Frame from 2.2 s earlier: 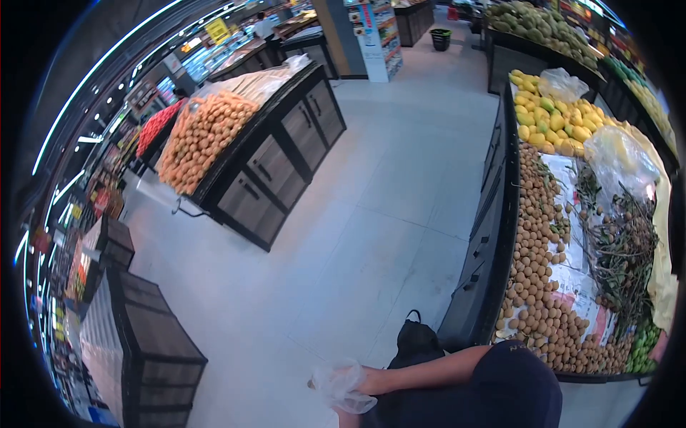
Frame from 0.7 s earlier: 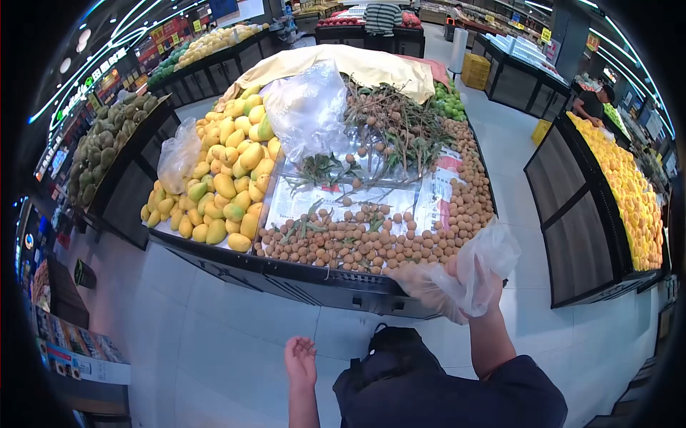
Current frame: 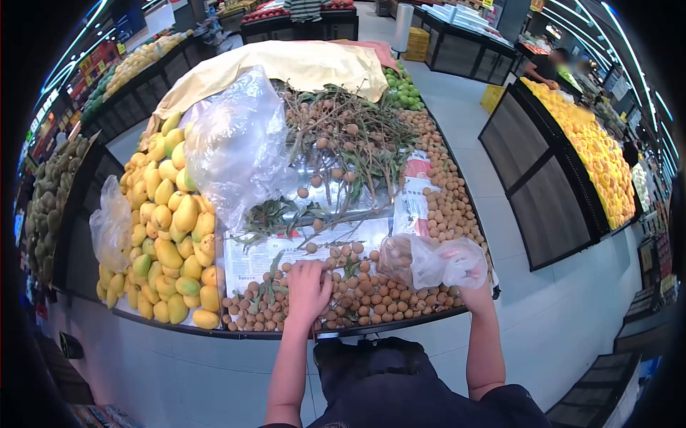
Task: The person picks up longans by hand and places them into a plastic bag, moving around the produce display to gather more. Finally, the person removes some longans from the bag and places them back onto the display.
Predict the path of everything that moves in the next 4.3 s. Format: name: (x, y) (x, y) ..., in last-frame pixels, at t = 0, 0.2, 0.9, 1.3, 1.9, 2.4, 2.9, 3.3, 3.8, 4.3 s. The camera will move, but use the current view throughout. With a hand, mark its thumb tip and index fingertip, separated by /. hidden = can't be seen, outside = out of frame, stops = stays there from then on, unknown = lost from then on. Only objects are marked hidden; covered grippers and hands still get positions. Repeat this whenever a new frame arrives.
clear plastic bag of longans: (431, 263) (437, 256) (433, 244) stops
handful of longans: hidden hidden (284, 304) (247, 323) (265, 303) (256, 293) (259, 296) (256, 296) (261, 299) (258, 302)
left hand: (329, 280)/(326, 271) (332, 269)/(329, 257) (279, 285)/(290, 288) (241, 308)/(248, 309) (265, 285)/(273, 288) (258, 277)/(265, 277) (260, 279)/(266, 280) (257, 279)/(263, 280) (265, 281)/(270, 282) (264, 285)/(268, 285)
right hand: (448, 270)/(453, 245) (464, 283)/(471, 262) (324, 271)/(323, 258) (300, 254)/(304, 241) (292, 274)/(294, 259) (300, 270)/(302, 255) (280, 266)/(281, 253) (284, 269)/(289, 254) (308, 272)/(308, 258) (358, 258)/(361, 246)

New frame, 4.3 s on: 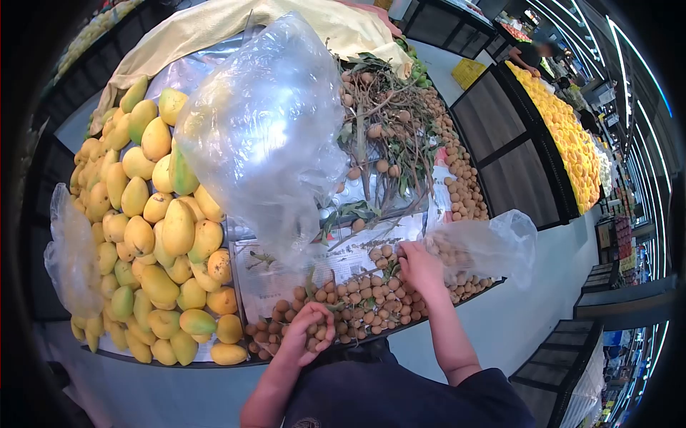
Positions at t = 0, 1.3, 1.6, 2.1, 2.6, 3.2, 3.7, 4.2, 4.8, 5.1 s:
handful of longans: (316, 335) (346, 335) (358, 355) (403, 346) (486, 308) (517, 263) (551, 273) hidden hidden hidden
left hand: (318, 313)/(322, 312) (330, 308)/(357, 316) (354, 332)/(370, 334) (416, 349)/(414, 331) (489, 314)/(484, 296) (516, 266)/(520, 254) (547, 266)/(553, 254) (501, 253)/(497, 245) (472, 303)/(469, 298) (495, 309)/(491, 304)
right hand: (405, 261)/(405, 247) (380, 324)/(373, 298) (375, 360)/(365, 333) (417, 365)/(411, 323) (555, 260)/(556, 234) (514, 256)/(521, 221) (526, 253)/(528, 244) (546, 249)/(548, 246) (539, 254)/(534, 242) (531, 294)/(523, 289)

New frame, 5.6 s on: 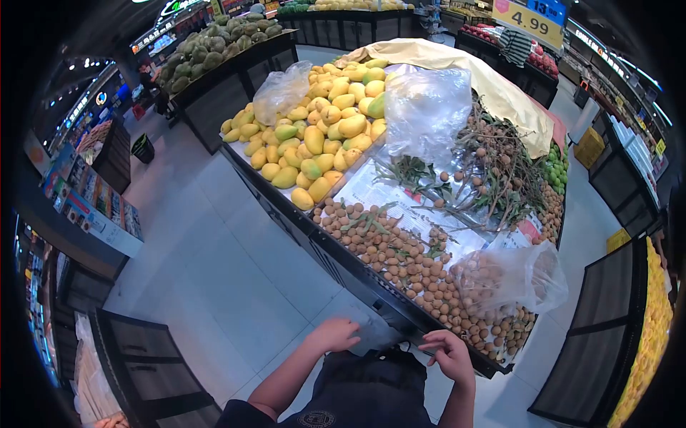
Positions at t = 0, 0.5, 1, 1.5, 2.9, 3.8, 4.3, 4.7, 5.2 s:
handful of longans: hidden hidden hidden hidden (288, 201) (307, 207) (296, 196) (290, 195) (285, 197)
left hand: (358, 340)/(356, 331) (255, 401)/(263, 401) (278, 358)/(278, 358) (257, 291)/(260, 294) (297, 188)/(302, 194) (319, 196)/(321, 203) (309, 188)/(310, 195) (303, 188)/(303, 194) (299, 189)/(300, 196)
right hand: (438, 352)/(427, 339) (297, 324)/(280, 320) (325, 233)/(322, 229) (351, 211)/(355, 203) (321, 190)/(329, 181) (336, 197)/(346, 189) (357, 206)/(362, 199) (354, 206)/(358, 198) (339, 198)/(348, 188)

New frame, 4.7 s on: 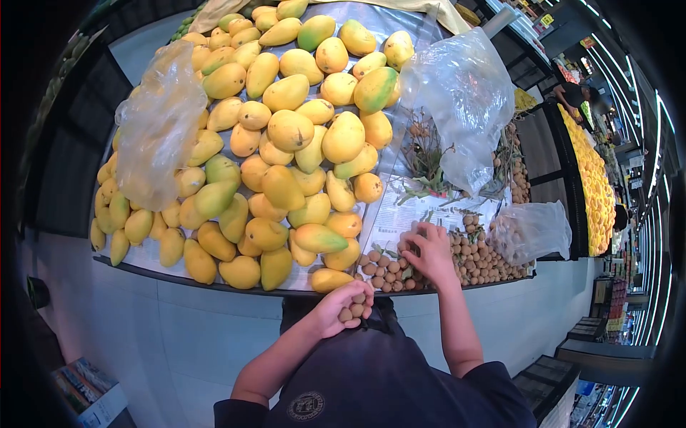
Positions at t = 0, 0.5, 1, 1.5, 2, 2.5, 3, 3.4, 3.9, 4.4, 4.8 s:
clear plastic bag of longans: (528, 232) (528, 232) (528, 232) (528, 232) (528, 232) (528, 232) (528, 232) (528, 232) (541, 237) (529, 240) (526, 232)
handful of longans: (353, 309) (347, 315) (345, 325) (329, 325) (366, 316) (446, 336) (584, 273) (553, 234) hidden hidden hidden
left hand: (359, 288)/(368, 294) (353, 292)/(365, 300) (357, 304)/(352, 314) (338, 304)/(335, 312) (371, 295)/(386, 305) (452, 327)/(453, 323) (592, 271)/(588, 258) (553, 234)/(551, 234) (556, 239)/(558, 233) (548, 222)/(543, 213) (555, 195)/(546, 184)
right hand: (410, 253)/(408, 241) (405, 264)/(410, 247) (370, 269)/(374, 253) (390, 253)/(396, 241) (382, 313)/(381, 295) (460, 338)/(461, 324) (501, 364)/(502, 359) (513, 342)/(513, 337) (537, 293)/(535, 289) (549, 264)/(546, 262) (551, 257)/(548, 254)

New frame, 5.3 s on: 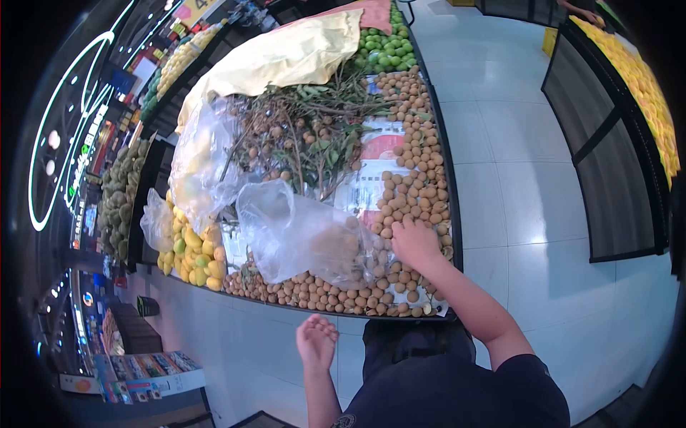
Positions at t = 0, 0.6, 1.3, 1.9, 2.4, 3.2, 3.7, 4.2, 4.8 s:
handful of longans: hidden (336, 310) (329, 322) (335, 321) (322, 306) (307, 317) (304, 319) (270, 240) hidden
left hand: (300, 320)/(313, 316) (335, 292)/(349, 297) (324, 300)/(338, 304) (336, 305)/(339, 313) (321, 291)/(332, 298) (309, 300)/(314, 307) (302, 310)/(319, 308) (271, 245)/(273, 230) (273, 287)/(272, 273)
right hand: (400, 239)/(400, 232) (341, 307)/(337, 288) (360, 263)/(363, 252) (372, 234)/(370, 226) (323, 308)/(319, 291) (371, 261)/(374, 243) (336, 306)/(334, 287) (401, 277)/(402, 266) (402, 247)/(401, 236)

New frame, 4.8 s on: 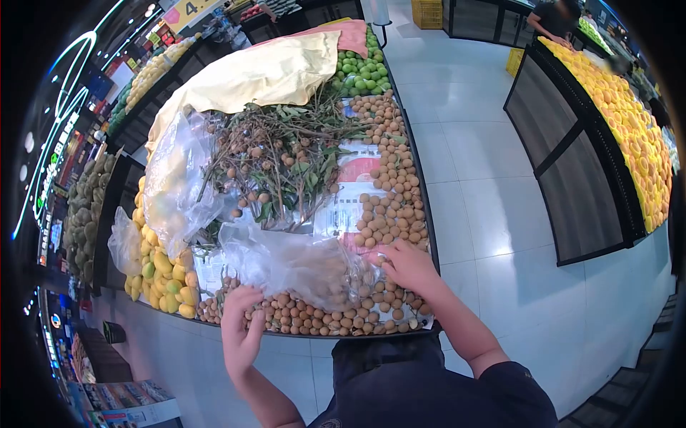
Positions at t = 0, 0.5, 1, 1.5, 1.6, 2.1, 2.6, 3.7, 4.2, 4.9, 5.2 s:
few longans: hidden hidden (315, 303) (229, 316) (211, 299) hidden hidden hidden hidden hidden hidden
few longans: hidden hidden hidden hidden hidden hidden hidden (292, 332) (303, 320) hidden hidden
left hand: (267, 312)/(266, 298) (292, 355)/(295, 351) (265, 333)/(277, 331) (237, 314)/(236, 312) (219, 295)/(218, 291) (244, 290)/(242, 276) (289, 352)/(290, 350) (288, 332)/(295, 325) (275, 335)/(281, 326) (277, 307)/(269, 292) (279, 309)/(270, 293)
right hand: (387, 266)/(386, 255) (373, 270)/(373, 257) (310, 312)/(315, 290) (307, 327)/(306, 314) (324, 325)/(323, 314) (393, 307)/(400, 295) (382, 268)/(381, 252) (290, 342)/(286, 321) (306, 329)/(304, 313) (375, 294)/(382, 278) (397, 298)/(399, 286)

